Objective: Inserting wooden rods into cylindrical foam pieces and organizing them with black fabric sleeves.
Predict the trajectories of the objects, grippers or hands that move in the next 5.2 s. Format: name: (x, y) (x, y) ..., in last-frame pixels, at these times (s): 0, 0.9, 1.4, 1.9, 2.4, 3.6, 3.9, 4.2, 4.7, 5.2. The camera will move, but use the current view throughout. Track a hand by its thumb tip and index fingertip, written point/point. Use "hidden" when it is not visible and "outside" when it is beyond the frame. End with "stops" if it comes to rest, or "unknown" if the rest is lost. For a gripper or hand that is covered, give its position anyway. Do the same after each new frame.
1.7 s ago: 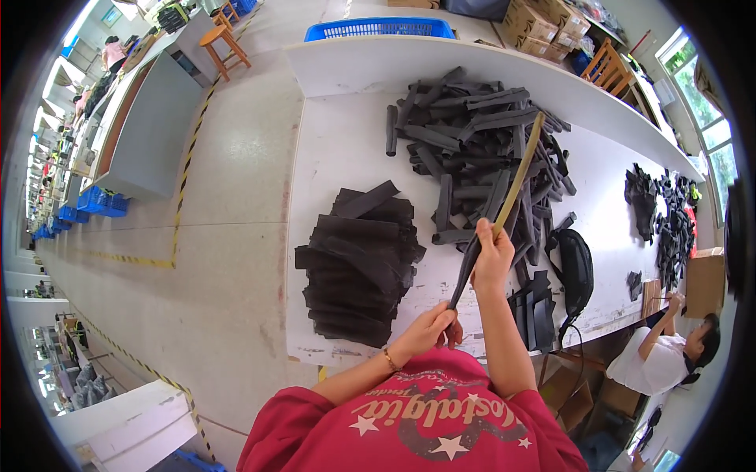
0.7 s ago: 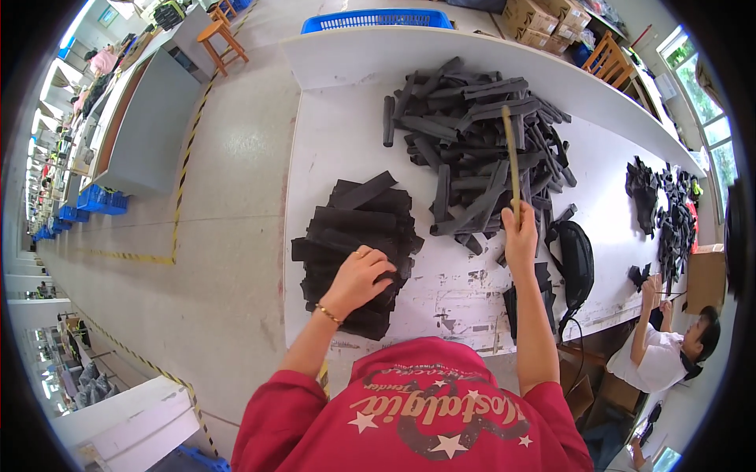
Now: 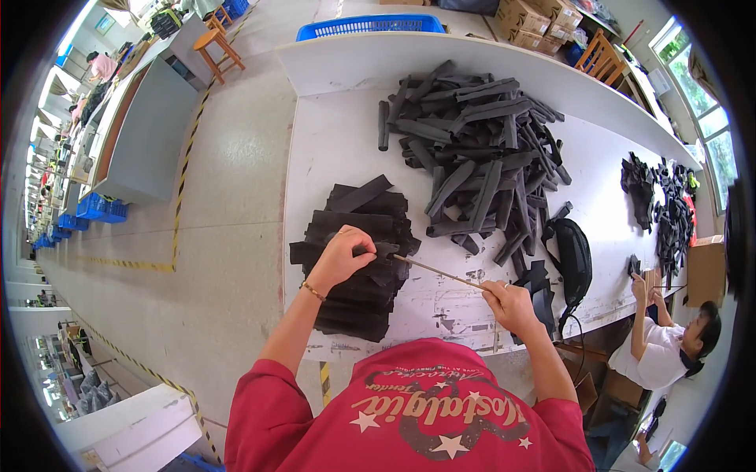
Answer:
flat wooden stick: (439, 273) (394, 263) (427, 307) (412, 307) (438, 195) (528, 143) (485, 180) (476, 203) (456, 230) (452, 243)
dark fabric sleeve: (369, 249) (386, 256) (395, 271) (376, 267) (422, 263) (470, 194) stops
dark fabric sleeve: (359, 195) (359, 195) (359, 195) (359, 195) (359, 195) (359, 195) (373, 187) (371, 190) (394, 200) (413, 218)
left hand: (373, 257)/(370, 253) (386, 239)/(393, 239) (374, 230)/(389, 235) (345, 230)/(358, 239) (389, 230)/(398, 238) (438, 264)/(443, 260) (386, 188)/(380, 180) (370, 180)/(367, 182) (395, 192)/(396, 192) (419, 216)/(421, 216)
right hand: (486, 295)/(485, 286) (424, 303)/(420, 301) (457, 341)/(454, 342) (454, 351)/(454, 354) (434, 269)/(438, 264) (513, 177)/(517, 185) (501, 228)/(502, 222) (499, 246)/(497, 242) (496, 263)/(495, 257) (483, 272)/(482, 262)

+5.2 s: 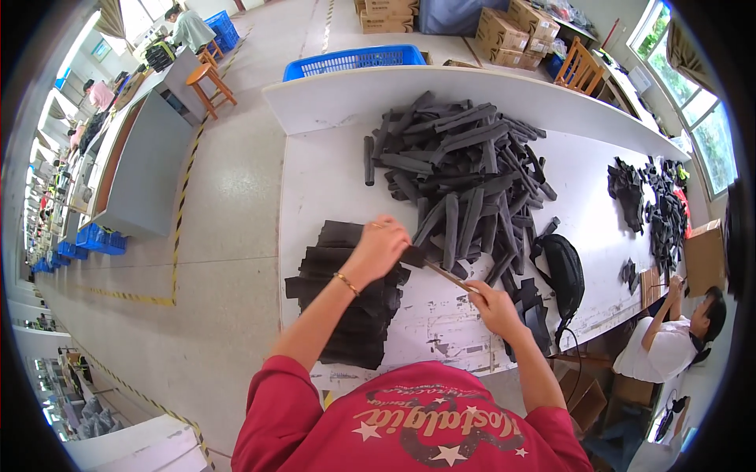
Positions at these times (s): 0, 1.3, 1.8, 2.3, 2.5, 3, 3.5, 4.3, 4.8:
flat wooden stick: (439, 270) (437, 330) (435, 208) (511, 143) (447, 166) (451, 194) (419, 212) (443, 257) (413, 291)
dark fabric sleeve: (399, 249) (378, 283) (424, 274) (469, 254) (449, 286) (430, 283) (422, 287) (452, 281) (470, 277)
left hand: (406, 247)/(407, 246) (340, 233)/(353, 238) (401, 243)/(406, 243) (442, 325)/(441, 337) (430, 255)/(429, 246) (417, 243)/(426, 246) (413, 246)/(424, 251) (351, 289)/(348, 283) (350, 286)/(346, 280)
right hand: (471, 296)/(470, 286) (477, 368)/(473, 371) (439, 268)/(440, 267) (497, 201)/(489, 210) (460, 235)/(459, 246) (443, 259)/(438, 264) (431, 268)/(431, 271) (466, 283)/(465, 275) (462, 305)/(458, 296)

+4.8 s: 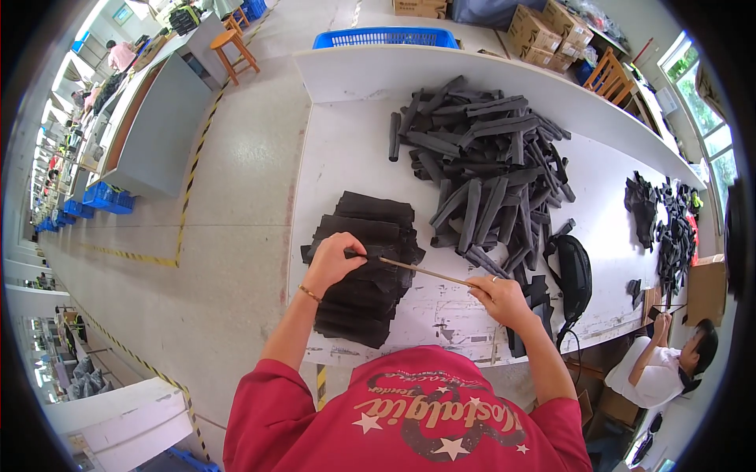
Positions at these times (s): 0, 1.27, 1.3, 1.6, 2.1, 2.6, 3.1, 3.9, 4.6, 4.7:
flat wooden stick: (428, 271) (398, 271) (399, 274) (399, 281) (401, 262) (419, 294) (428, 316) (455, 320) (480, 257) (419, 255)
dark fabric sleeve: (358, 254) (395, 266) (395, 268) (382, 256) (400, 264) (401, 267) (399, 272) (424, 265) (413, 268) (432, 284)
left hand: (363, 260)/(360, 253) (378, 238)/(384, 236) (378, 237)/(383, 235) (368, 226)/(374, 225) (383, 229)/(389, 228) (358, 222)/(383, 220) (362, 229)/(381, 240) (423, 234)/(433, 240) (395, 217)/(401, 222) (423, 230)/(426, 242)
right hand: (474, 292)/(471, 282) (427, 314)/(426, 306) (427, 315)/(425, 307) (432, 323)/(428, 317) (422, 311)/(420, 310) (446, 333)/(443, 337) (459, 360)/(460, 363) (482, 369)/(484, 377) (466, 334)/(470, 326) (444, 312)/(449, 301)

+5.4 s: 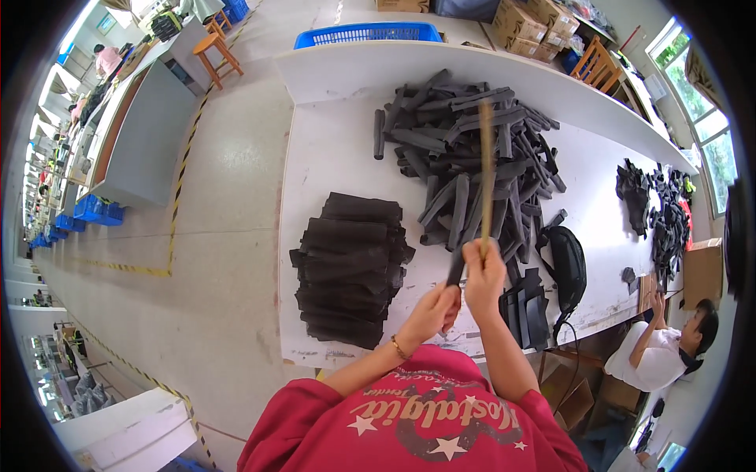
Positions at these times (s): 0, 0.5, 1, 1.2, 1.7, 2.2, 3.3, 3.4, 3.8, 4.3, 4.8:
flat wooden stick: (487, 175) (444, 184) (491, 197) (512, 180) (479, 199) (434, 268) (453, 260) (452, 261) (455, 264) (450, 266) (426, 294)
dark fabric sleeve: (455, 271) (434, 275) (463, 266) (471, 258) (457, 212) (457, 212) hidden hidden hidden hidden hidden
dark fabric sleeve: hidden hidden hidden hidden (375, 253) (363, 248) (460, 265) (460, 266) (469, 264) (484, 259) (412, 263)
left hand: (456, 296)/(455, 313) (430, 238)/(436, 240) (459, 293)/(459, 303) (454, 311)/(455, 324) (382, 262)/(381, 255) (363, 259)/(360, 253) (457, 239)/(460, 237) (458, 242)/(460, 241) (479, 243)/(476, 246) (483, 231)/(482, 230) (387, 194)/(393, 202)
right hand: (472, 242)/(473, 248) (450, 254)/(449, 256) (484, 252)/(483, 257) (503, 235)/(501, 240) (490, 251)/(490, 241) (475, 287)/(472, 279) (467, 299)/(460, 288) (466, 300)/(460, 290) (467, 303)/(463, 294) (462, 317)/(457, 307) (452, 326)/(444, 318)

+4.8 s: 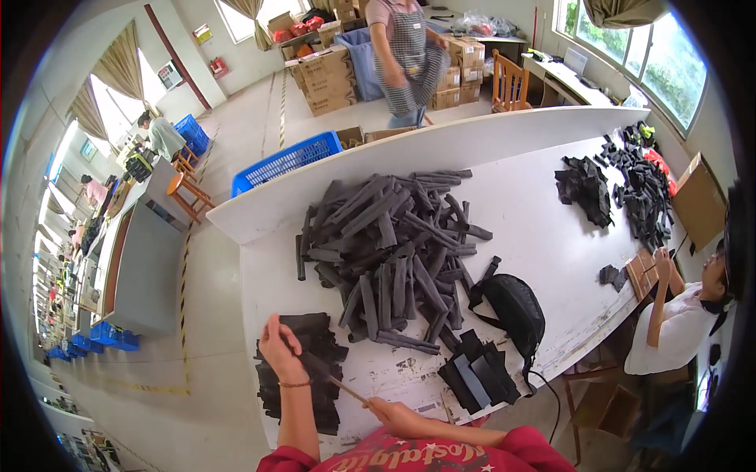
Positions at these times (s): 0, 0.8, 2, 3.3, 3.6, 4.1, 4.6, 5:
flat wooden stick: (340, 385) (378, 367) (369, 226) (359, 333) (344, 357) (333, 359) (340, 377) (377, 396)
dark fabric sleeve: (312, 363) (285, 344) hidden hidden hidden hidden hidden hidden
dark fabric sleeve: hidden hidden hidden (291, 353) (295, 356) (329, 361) (317, 367) (330, 368)
left hand: (276, 317)/(284, 322) (247, 320)/(253, 326) (359, 349)/(363, 347) (299, 362)/(298, 359) (297, 358)/(294, 355) (310, 353)/(293, 344) (301, 344)/(308, 343) (298, 336)/(311, 337)
right hand: (371, 407)/(366, 401) (402, 414)/(402, 402) (388, 292)/(394, 304) (384, 348)/(382, 340) (386, 361)/(382, 353) (360, 374)/(354, 366) (366, 402)/(363, 398) (414, 426)/(414, 425)

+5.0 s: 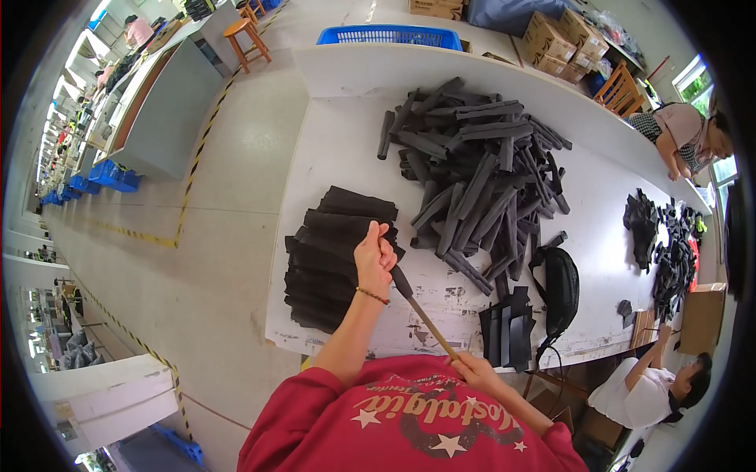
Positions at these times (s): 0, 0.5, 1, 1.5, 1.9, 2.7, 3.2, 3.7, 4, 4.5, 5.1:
flat wooden stick: (425, 319) (492, 277) (482, 267) (443, 248) (583, 208) (486, 195) (519, 159) (424, 257) (419, 272) (407, 277) (397, 250)
dark fabric sleeve: (396, 271) (458, 283) (450, 292) (448, 290) (498, 281) (453, 269) (470, 227) (464, 223) stops
dark fabric sleeve: hidden hidden hidden hidden hidden hidden hidden (352, 245) (356, 245) (346, 246) (393, 240)
left hand: (372, 222)/(386, 228) (399, 255)/(400, 231) (438, 290)/(442, 285) (451, 301)/(449, 298) (463, 323)/(460, 335) (450, 247)/(455, 251) (412, 264)/(412, 265) (364, 256)/(365, 250) (361, 256)/(362, 252) (364, 253)/(366, 253) (419, 275)/(420, 268)
right hand: (454, 364)/(449, 362) (495, 333)/(490, 332) (459, 305)/(464, 301) (456, 288)/(458, 288) (540, 233)/(533, 236) (469, 254)/(470, 258) (504, 203)/(505, 207) (458, 290)/(458, 282) (457, 301)/(457, 294) (450, 305)/(448, 299) (426, 297)/(421, 282)

